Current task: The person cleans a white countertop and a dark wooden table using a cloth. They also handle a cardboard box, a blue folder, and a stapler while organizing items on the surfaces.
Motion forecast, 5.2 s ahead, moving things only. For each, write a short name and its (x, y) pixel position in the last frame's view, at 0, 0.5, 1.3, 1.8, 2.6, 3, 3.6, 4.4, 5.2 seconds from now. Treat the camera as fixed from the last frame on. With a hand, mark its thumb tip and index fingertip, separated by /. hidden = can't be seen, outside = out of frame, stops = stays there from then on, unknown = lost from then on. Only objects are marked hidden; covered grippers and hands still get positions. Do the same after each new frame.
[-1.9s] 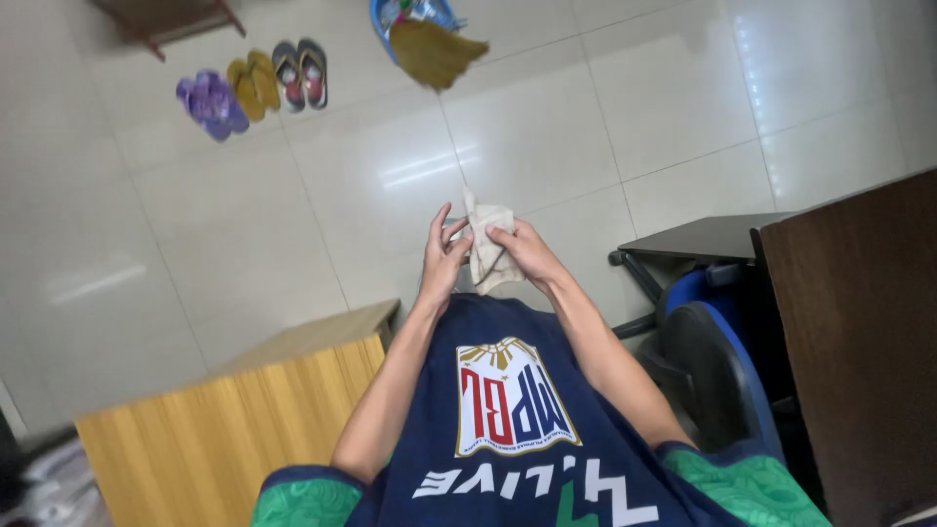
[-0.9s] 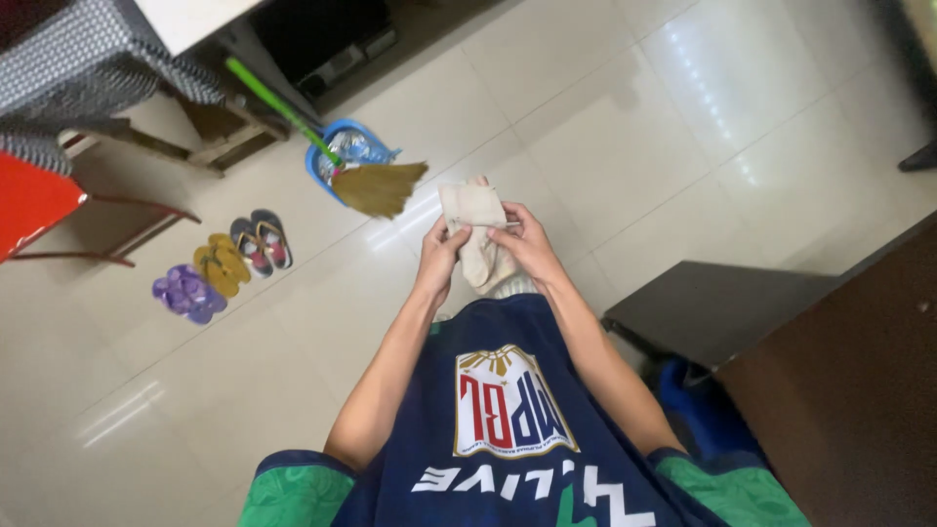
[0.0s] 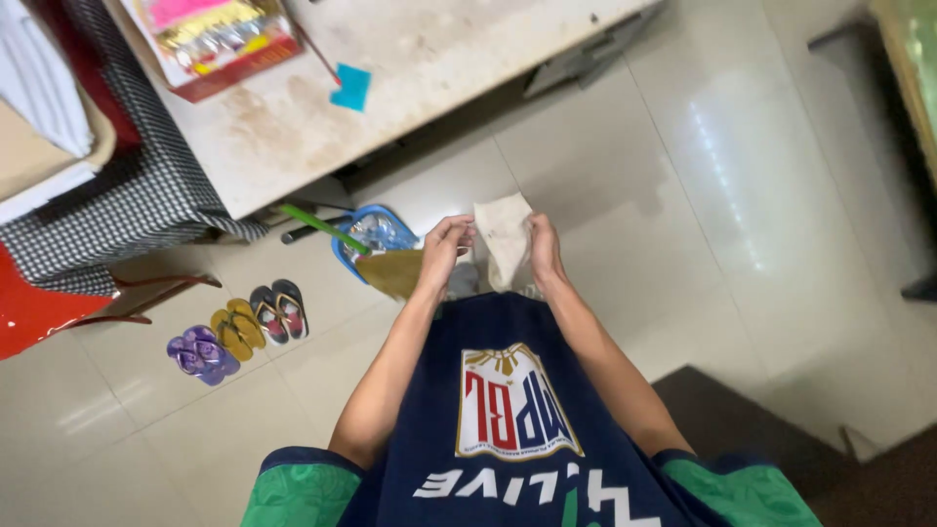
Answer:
stained off-white cloth: (502, 239) (390, 143) (405, 87) (400, 94) (351, 131) (372, 74) (442, 28) stops
small blue square sheet: (350, 88) (350, 88) (352, 73) (340, 61) (292, 100) stops
red pencil: (318, 53) (318, 53) (318, 53) (311, 69) (279, 82) (274, 103) stops
left hand: (463, 225)/(473, 220) (361, 128)/(345, 112) (332, 66)/(313, 58) (308, 95)/(301, 85) (276, 104)/(242, 83) (348, 67)/(324, 40) outside outside outside
right hand: (533, 215)/(518, 219) (395, 126)/(391, 112) (366, 69)/(343, 59) (358, 66)/(331, 37) (307, 99)/(289, 71) (360, 24)/(364, 13) outside outside outside

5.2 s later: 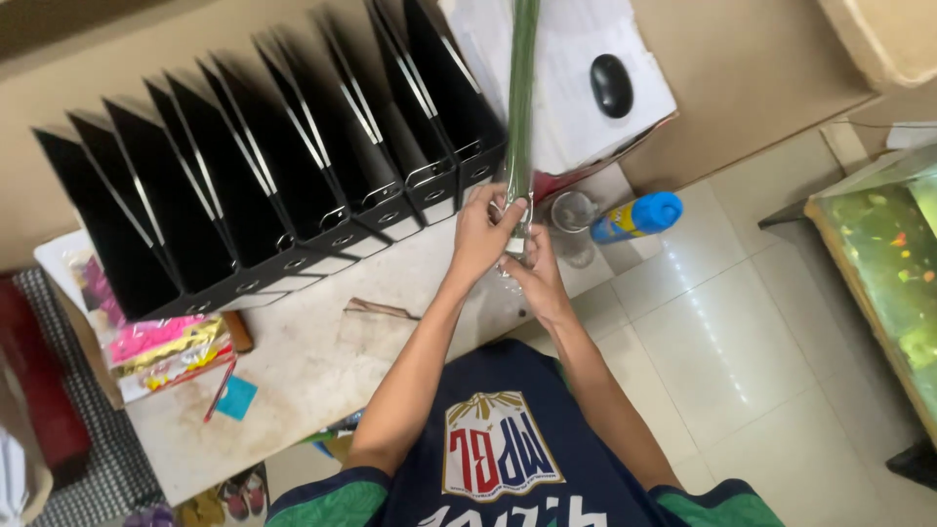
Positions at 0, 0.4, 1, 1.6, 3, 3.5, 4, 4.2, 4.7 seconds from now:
wrapped bundle of green sticks: (521, 117) (419, 173) (177, 391) (91, 407) (38, 344) outside stops
left hand: (521, 203)/(510, 190) (428, 240)/(419, 221) (72, 382)/(81, 354) (48, 394)/outside (101, 376)/(83, 355) (126, 405)/(106, 387) (269, 473)/(266, 458) outside/(306, 513) outside
right hand: (501, 259)/(513, 230) (418, 327)/(416, 295) (307, 410)/(311, 407) (255, 409)/(260, 414) (145, 415)/(121, 384) (188, 421)/(162, 399) (311, 471)/(298, 443) (351, 516)/(339, 494) outside

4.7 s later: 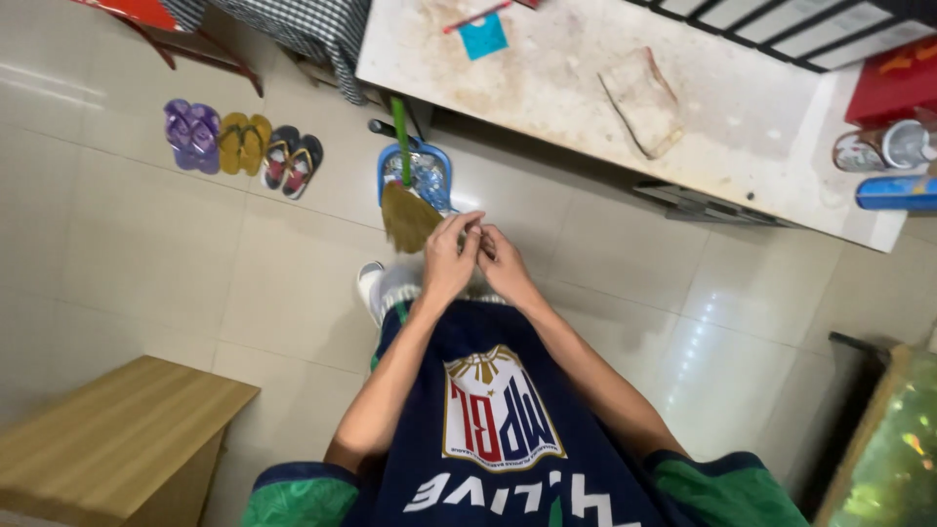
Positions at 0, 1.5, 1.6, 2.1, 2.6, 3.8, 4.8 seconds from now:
left hand: (476, 230)/(481, 215) outside outside outside outside outside outside
right hand: (474, 246)/(471, 230) outside outside outside outside outside outside

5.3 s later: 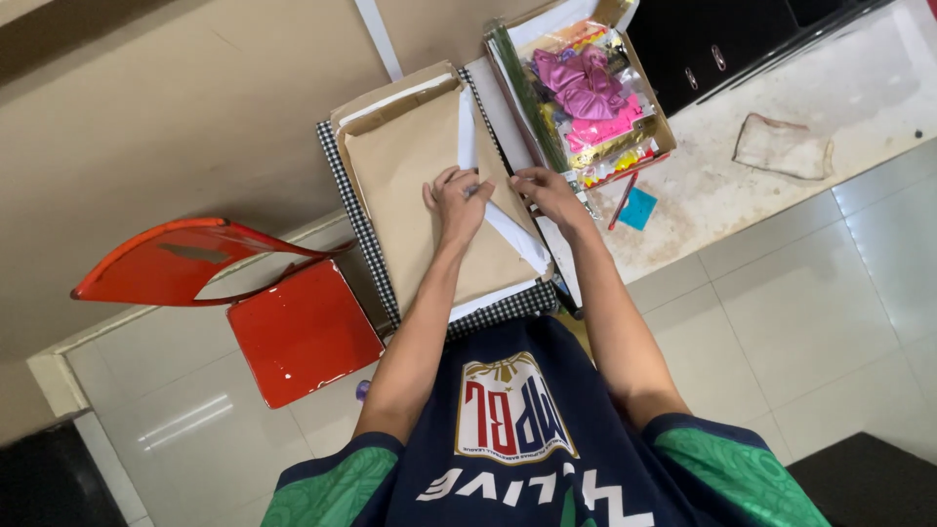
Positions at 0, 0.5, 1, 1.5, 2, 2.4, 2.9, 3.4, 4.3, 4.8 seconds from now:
large brown envelope with papers: (439, 202) (442, 203) (439, 199) (433, 200) (416, 191) (377, 190) (330, 194) (339, 194) (415, 196) (449, 218)
left hand: (494, 185)/(485, 190) (481, 192)/(469, 199) (467, 194)/(459, 200) (458, 198)/(448, 193) (403, 197)/(396, 149) (335, 164)/(360, 148) (294, 199)/(299, 165) (282, 213)/(316, 201) (337, 230)/(372, 205) (362, 233)/(385, 206)
right hand: (514, 181)/(516, 179) (491, 179)/(505, 181) (477, 178)/(497, 172) (462, 191)/(463, 176) (406, 191)/(428, 163) (350, 200)/(376, 146) (353, 190)/(348, 163) (397, 182)/(392, 202) (469, 185)/(465, 180) (488, 191)/(505, 177)

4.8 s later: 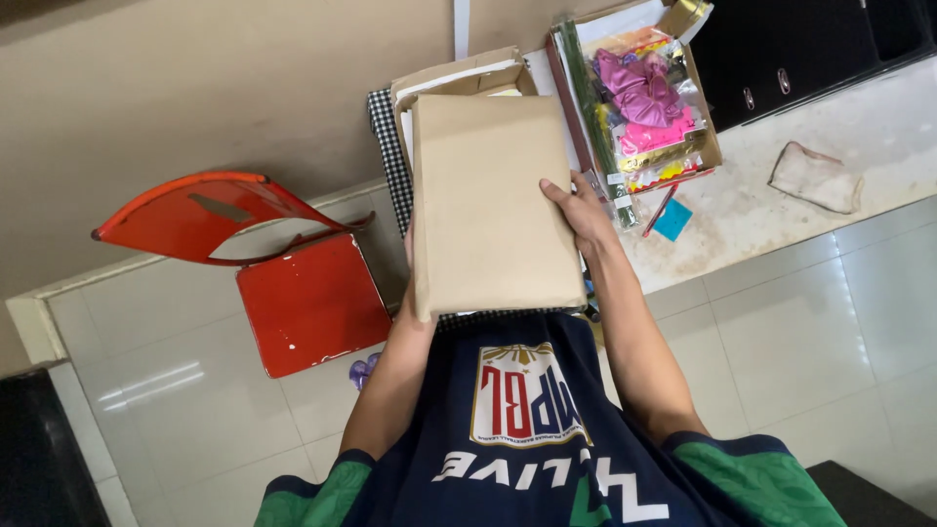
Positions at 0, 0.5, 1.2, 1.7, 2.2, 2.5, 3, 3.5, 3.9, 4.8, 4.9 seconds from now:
large brown envelope with papers: (493, 205) (492, 193) (493, 185) (490, 182) (489, 169) (514, 214) stops
left hand: (422, 207)/(446, 183) (409, 199)/(446, 181) (429, 211)/(424, 210) (438, 209)/(422, 201) (484, 234)/(482, 208) (547, 276)/(558, 257) (687, 450)/(701, 442) outside outside outside outside
right hand: (543, 182)/(556, 172) (538, 167)/(554, 153) (529, 162)/(545, 136) (530, 165)/(565, 131) (542, 253)/(545, 224) (579, 306)/(574, 291) (665, 445)/(668, 437) outside outside outside outside

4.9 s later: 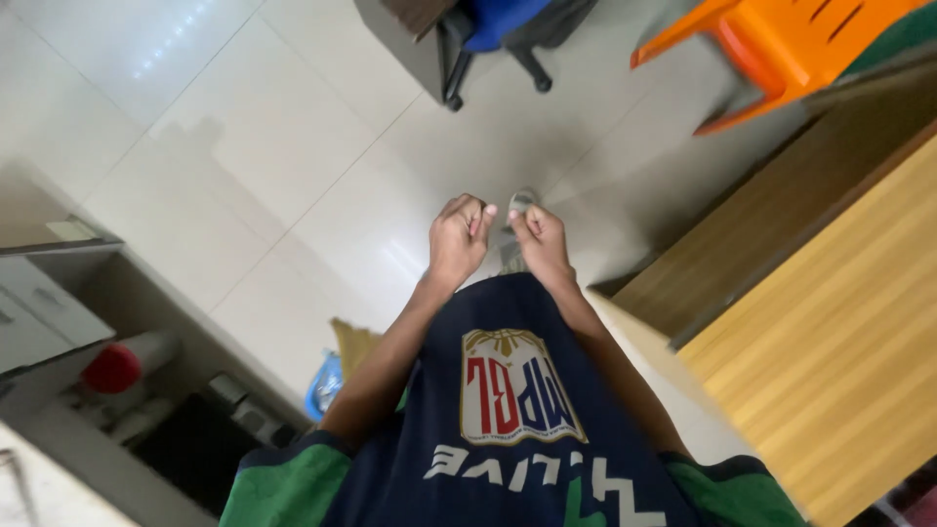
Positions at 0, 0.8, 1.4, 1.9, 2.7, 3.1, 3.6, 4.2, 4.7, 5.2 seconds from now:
stained off-white cloth: outside outside outside outside outside (1, 493) outside outside outside outside
left hand: (495, 208)/(469, 228) (347, 236)/(387, 246) (210, 388)/(224, 368) (84, 396)/(87, 381) outside (18, 469)/outside outside outside outside outside
right hand: (512, 214)/(537, 234) (408, 263)/(418, 255) (255, 375)/(262, 364) (94, 376)/(107, 374) (33, 424)/(27, 415) (32, 442)/(25, 431) outside/(10, 379) outside outside outside

